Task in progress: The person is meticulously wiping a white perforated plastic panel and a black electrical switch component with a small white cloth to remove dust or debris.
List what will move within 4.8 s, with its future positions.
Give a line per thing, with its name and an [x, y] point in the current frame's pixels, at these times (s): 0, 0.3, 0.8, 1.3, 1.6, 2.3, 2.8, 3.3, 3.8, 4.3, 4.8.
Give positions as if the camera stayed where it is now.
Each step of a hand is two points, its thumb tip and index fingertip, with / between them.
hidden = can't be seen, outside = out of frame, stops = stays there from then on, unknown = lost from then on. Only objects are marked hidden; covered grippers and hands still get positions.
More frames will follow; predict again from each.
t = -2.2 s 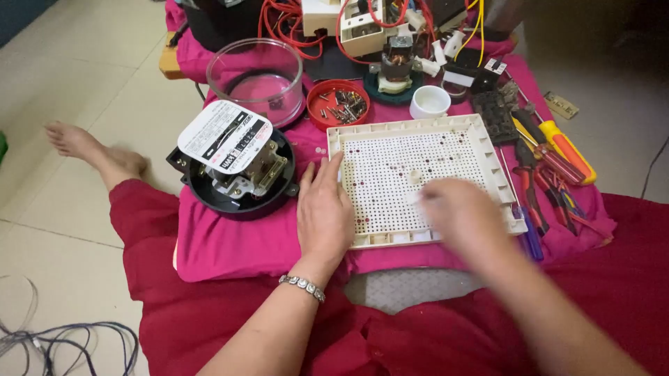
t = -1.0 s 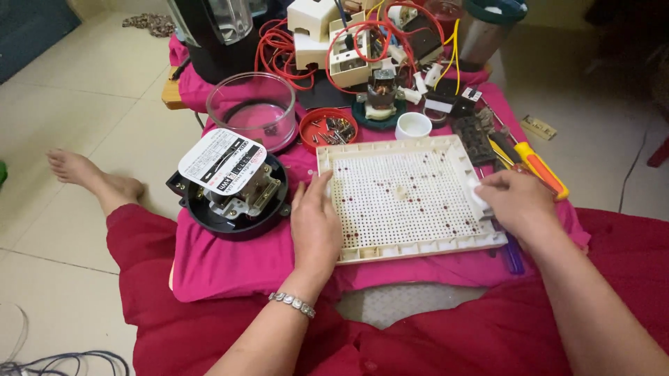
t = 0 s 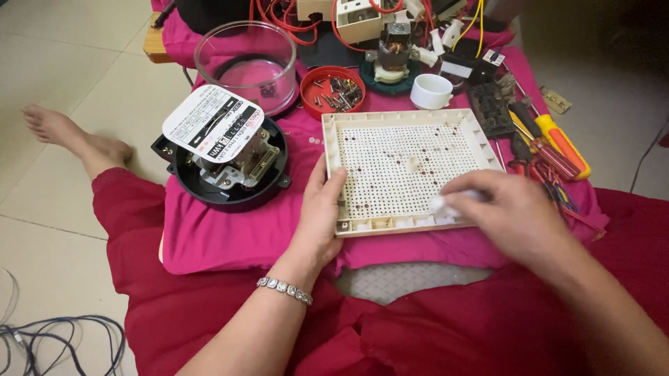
white perforated plastic panel: [414, 170] [412, 170] [412, 172] [414, 172] [413, 171] [414, 173] [424, 180] [429, 194] [435, 195] [438, 133] [450, 135]
small white cloth: [441, 207] [432, 201] [356, 198] [335, 192] [351, 158] [337, 124] [379, 110] [436, 122] [386, 101] [562, 36] [442, 59]
left hand: [341, 174]/[333, 154] [338, 170]/[321, 156] [314, 160]/[322, 155] [305, 156]/[330, 148] [304, 157]/[329, 150] [346, 181]/[327, 156] [349, 188]/[334, 164] [353, 177]/[345, 165] [354, 180]/[350, 166] [354, 150]/[344, 110] [375, 123]/[358, 102]
right hand: [453, 202]/[446, 196] [422, 204]/[418, 195] [358, 205]/[357, 189] [337, 195]/[336, 188] [355, 153]/[355, 147] [338, 126]/[337, 121] [388, 109]/[389, 108] [443, 122]/[443, 120] [393, 105]/[391, 94] [572, 42]/[574, 40] [448, 56]/[451, 58]

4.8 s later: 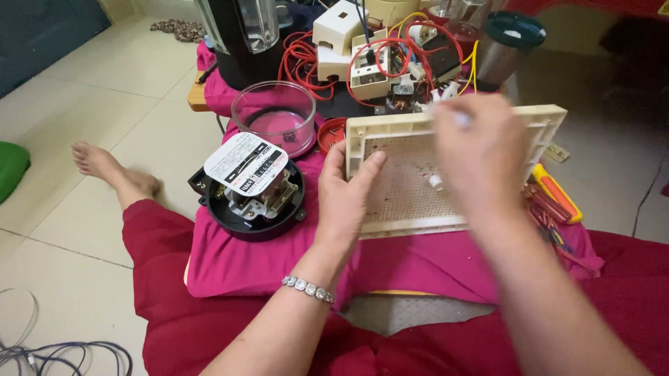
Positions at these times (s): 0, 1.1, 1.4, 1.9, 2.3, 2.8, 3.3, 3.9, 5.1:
small white cloth: [437, 111] [505, 116] [457, 132] [564, 108] [558, 110] [550, 112] [541, 114] [536, 111] hidden
left hand: [381, 160]/[367, 142] [373, 157]/[368, 152] [378, 160]/[373, 153] [376, 158]/[371, 150] [375, 159]/[370, 151] [375, 158]/[370, 152] [372, 157]/[368, 149] stops
right hand: [442, 109]/[445, 109] [521, 107]/[529, 115] [454, 115]/[456, 127] [588, 104]/[591, 96] [535, 109]/[562, 114] [546, 116]/[537, 113] [566, 112]/[560, 105] [564, 113]/[549, 106] [369, 131]/[359, 123]

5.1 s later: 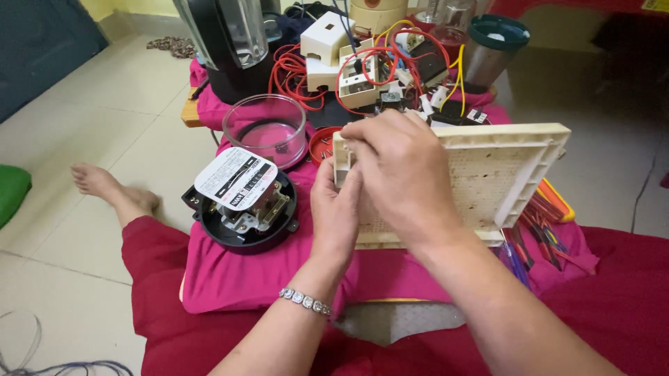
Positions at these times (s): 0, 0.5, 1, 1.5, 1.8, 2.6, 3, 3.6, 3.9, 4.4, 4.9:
white perforated plastic panel: [441, 188] [438, 190] [437, 193] [434, 197] [432, 196] [426, 203] [425, 202] [426, 203] [430, 201] [427, 200] [419, 200]
small white cloth: hidden [439, 119] [421, 134] [408, 130] [441, 126] [491, 132] [492, 123] [495, 147] [512, 129] [531, 122] [507, 173]
left hand: [359, 170]/[359, 161] [382, 154]/[366, 143] [384, 160]/[367, 147] [366, 150]/[369, 147] [354, 148]/[365, 146] [348, 163]/[359, 171] [360, 165]/[341, 144] [360, 162]/[342, 145] [366, 162]/[345, 139] [360, 161]/[343, 141] [349, 163]/[332, 146]
right hand: [358, 143]/[347, 135] [446, 135]/[448, 117] [429, 138]/[425, 129] [413, 138]/[413, 133] [442, 133]/[448, 128] [503, 135]/[506, 134] [498, 132]/[500, 127] [508, 152]/[506, 147] [511, 141]/[518, 123] [543, 107]/[538, 106] [513, 171]/[514, 169]

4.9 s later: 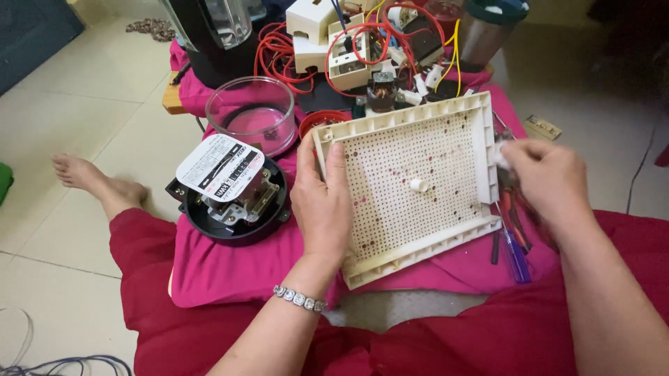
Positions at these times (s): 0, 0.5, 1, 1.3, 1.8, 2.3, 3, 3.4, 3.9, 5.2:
white perforated plastic panel: [411, 186] [408, 184] [423, 180] [428, 184] [422, 178] [422, 163] [431, 166] stops
small white cloth: [502, 155] [510, 173] [486, 180] [487, 145] [484, 164] [474, 180] [476, 181] hidden hidden hidden
left hand: [336, 150]/[318, 132] [332, 145]/[317, 131] [355, 132]/[333, 112] [364, 137]/[340, 116] [350, 137]/[331, 117] [358, 162]/[356, 152] [373, 166]/[367, 160] [369, 166]/[363, 156] stops
right hand: [508, 152]/[509, 150] [514, 167]/[524, 168] [492, 169]/[490, 163] [496, 141]/[496, 132] [503, 161]/[499, 150] [484, 184]/[490, 177] [478, 191]/[478, 189] [412, 224]/[411, 224] [380, 244]/[381, 240] [372, 247]/[373, 241]

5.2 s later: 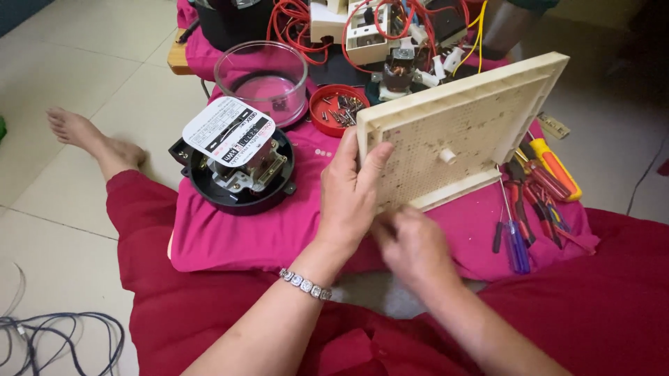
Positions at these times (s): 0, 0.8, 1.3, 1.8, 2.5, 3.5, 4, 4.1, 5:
white perforated plastic panel: [452, 146] [450, 146] [451, 147] [456, 150] [442, 143] [421, 134] [441, 155] [463, 168] [451, 164]
small white cloth: hidden [497, 170] [499, 176] [501, 181] [513, 168] hidden hidden hidden [369, 103]
left hand: [391, 145]/[382, 132] [384, 145]/[378, 130] [385, 149]/[378, 136] [388, 150]/[380, 136] [374, 146]/[375, 134] [346, 128]/[357, 128] [357, 126]/[361, 128] [371, 134]/[378, 132] [361, 124]/[370, 123]
right hand: [378, 230]/[379, 224] [507, 169]/[511, 169] [512, 168]/[508, 174] [500, 176]/[507, 184] [515, 168]/[516, 168] [397, 184]/[397, 174] [381, 150]/[382, 143] [384, 122]/[388, 111] [373, 108]/[375, 95]

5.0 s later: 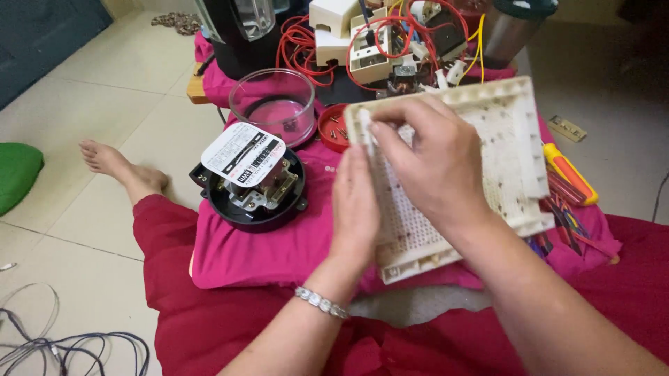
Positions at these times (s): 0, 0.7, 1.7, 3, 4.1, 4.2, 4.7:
white perforated plastic panel: [450, 175] [436, 170] [428, 174] [432, 172] [426, 170] [425, 170] [420, 160]
small white cloth: [367, 122] hidden [467, 128] [486, 153] [457, 152] [446, 156] [443, 157]
left hand: [360, 143]/[371, 140] [367, 143]/[367, 141] [355, 146]/[365, 143] [356, 147]/[366, 146] [354, 140]/[359, 137] [354, 140]/[358, 139] [351, 134]/[358, 133]
right hand: [372, 126]/[372, 115] [386, 174]/[383, 170] [476, 129]/[477, 118] [498, 155]/[492, 143] [459, 164]/[465, 148] [451, 167]/[453, 153] [451, 167]/[454, 157]

